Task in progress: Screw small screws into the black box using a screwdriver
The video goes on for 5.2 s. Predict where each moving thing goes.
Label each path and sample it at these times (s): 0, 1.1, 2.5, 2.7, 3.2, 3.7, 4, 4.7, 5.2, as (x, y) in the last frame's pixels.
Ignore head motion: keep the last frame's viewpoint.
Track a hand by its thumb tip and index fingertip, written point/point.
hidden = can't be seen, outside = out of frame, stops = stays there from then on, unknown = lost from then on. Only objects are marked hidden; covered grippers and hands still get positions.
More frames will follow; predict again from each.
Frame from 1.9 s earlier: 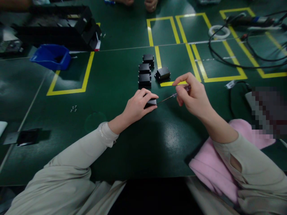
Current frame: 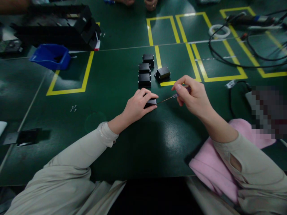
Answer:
right hand: (173, 84)/(176, 91) (173, 85)/(175, 90) (171, 86)/(177, 91) (167, 88)/(178, 91) (169, 95)/(177, 98) (178, 89)/(181, 95) (176, 91)/(180, 95) (173, 94)/(181, 94) (176, 91)/(181, 95)

